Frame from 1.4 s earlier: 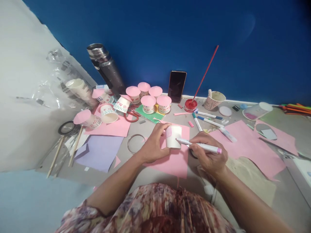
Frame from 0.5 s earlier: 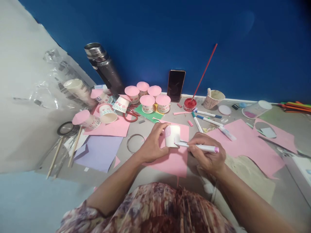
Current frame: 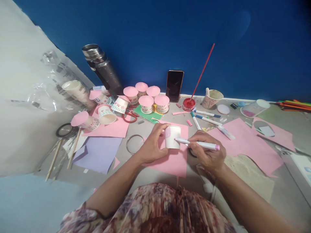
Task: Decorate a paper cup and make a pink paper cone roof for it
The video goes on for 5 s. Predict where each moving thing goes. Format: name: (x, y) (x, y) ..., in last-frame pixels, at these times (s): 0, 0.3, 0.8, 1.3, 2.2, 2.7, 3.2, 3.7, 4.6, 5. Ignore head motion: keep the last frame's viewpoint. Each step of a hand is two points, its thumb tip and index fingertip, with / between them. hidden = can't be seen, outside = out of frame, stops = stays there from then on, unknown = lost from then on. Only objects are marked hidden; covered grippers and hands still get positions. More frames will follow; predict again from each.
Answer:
right hand: (191, 141)/(188, 144) (191, 141)/(188, 144) (196, 138)/(192, 144) (196, 138)/(192, 143) (194, 142)/(191, 147) (188, 145)/(186, 150) (194, 140)/(192, 147) (189, 142)/(188, 147) (189, 144)/(187, 151) (189, 141)/(186, 147)

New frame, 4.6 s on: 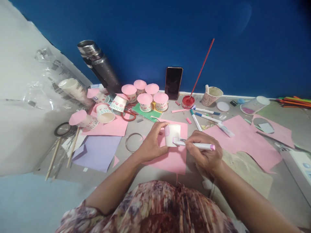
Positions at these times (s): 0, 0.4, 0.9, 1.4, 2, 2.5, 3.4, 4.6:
white marker with pink end: (195, 145) (196, 143) (198, 142) (201, 141) (201, 141) (201, 142) (201, 144) (195, 148)
right hand: (188, 141)/(186, 149) (188, 139)/(185, 145) (192, 137)/(189, 144) (194, 136)/(192, 144) (195, 136)/(193, 145) (194, 138)/(192, 146) (194, 139)/(192, 147) (187, 142)/(186, 151)

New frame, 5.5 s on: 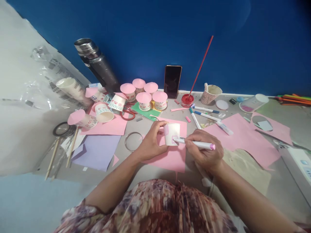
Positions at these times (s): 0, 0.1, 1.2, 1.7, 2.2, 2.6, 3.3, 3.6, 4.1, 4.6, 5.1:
white paper cup: (172, 135) (172, 135) (173, 135) (173, 136) (173, 135) (173, 137) (178, 119) (172, 124) (165, 125) (168, 127) (170, 131)
white marker with pink end: (195, 144) (194, 144) (198, 141) (199, 141) (199, 141) (199, 126) (198, 125) (189, 131) (186, 125) (185, 127) (194, 129)
left hand: (168, 146)/(170, 125) (169, 146)/(170, 125) (170, 147)/(170, 126) (171, 148)/(171, 126) (169, 147)/(170, 126) (168, 148)/(172, 124) (174, 139)/(164, 119) (176, 136)/(164, 117) (164, 136)/(160, 115) (161, 137)/(164, 116) (170, 140)/(168, 121)
right hand: (187, 139)/(185, 146) (187, 139)/(185, 146) (191, 136)/(190, 144) (192, 136)/(190, 143) (192, 136)/(190, 143) (192, 126)/(189, 125) (186, 125)/(192, 122) (177, 132)/(185, 130) (186, 131)/(181, 125) (184, 129)/(178, 125) (189, 129)/(186, 126)

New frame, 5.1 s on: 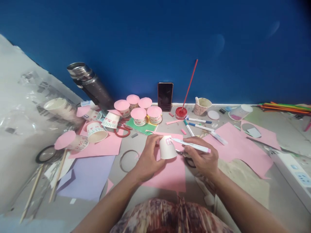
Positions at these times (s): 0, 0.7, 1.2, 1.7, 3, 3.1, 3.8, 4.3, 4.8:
white paper cup: (168, 148) (169, 150) (169, 150) (170, 150) (169, 148) (169, 148) (158, 138) (159, 141) (156, 141)
white marker with pink end: (191, 145) (188, 150) (188, 149) (190, 149) (195, 139) (192, 140) (175, 142) (177, 144) (177, 144)
left hand: (168, 157)/(165, 138) (169, 158)/(168, 140) (168, 158)/(167, 140) (169, 159)/(167, 140) (170, 161)/(165, 138) (169, 161)/(164, 138) (160, 147)/(151, 132) (157, 151)/(155, 133) (154, 147)/(155, 132)
right hand: (187, 145)/(183, 143) (181, 148)/(177, 146) (182, 148)/(177, 147) (184, 146)/(179, 146) (189, 139)/(186, 138) (187, 139)/(184, 137) (178, 147)/(174, 144) (193, 134)/(190, 136) (194, 134)/(195, 134)

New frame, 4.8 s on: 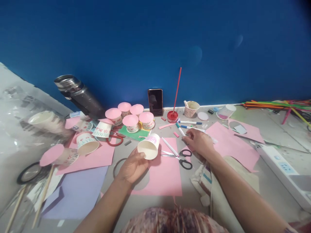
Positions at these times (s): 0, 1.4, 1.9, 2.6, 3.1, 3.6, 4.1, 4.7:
white paper cup: (149, 147) (153, 152) (155, 153) (155, 153) (156, 150) (150, 145) (166, 154) (159, 152)
white marker with green end: (183, 133) hidden (167, 174) (188, 135) (188, 133) (196, 137) (181, 139) (181, 144)
green marker cap: (178, 126) hidden (153, 172) (139, 152) (138, 150) (137, 149) stops
left hand: (146, 153)/(148, 138) (156, 159)/(149, 139) (152, 174)/(160, 169) (136, 155)/(139, 149) (159, 159)/(155, 140) (152, 158)/(142, 135) (167, 173)/(161, 140) (155, 166)/(156, 141)

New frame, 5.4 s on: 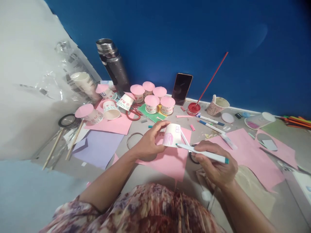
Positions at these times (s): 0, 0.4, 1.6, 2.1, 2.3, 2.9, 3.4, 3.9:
white paper cup: (172, 135) (173, 136) (173, 135) (173, 134) (173, 135) (172, 134) (180, 142) (177, 146)
white marker with green end: (204, 153) (202, 153) (209, 152) (213, 150) (213, 147) (217, 146) (198, 134) (189, 137)
left hand: (168, 146)/(172, 124) (169, 146)/(173, 125) (171, 148)/(171, 125) (173, 148)/(171, 124) (173, 148)/(170, 123) (172, 149)/(169, 123) (182, 161)/(180, 131) (171, 159)/(179, 131)
right hand: (195, 153)/(194, 151) (193, 154)/(193, 151) (201, 152)/(200, 149) (206, 151)/(203, 147) (206, 148)/(204, 146) (214, 145)/(207, 143) (182, 160)/(191, 130) (181, 160)/(184, 134)

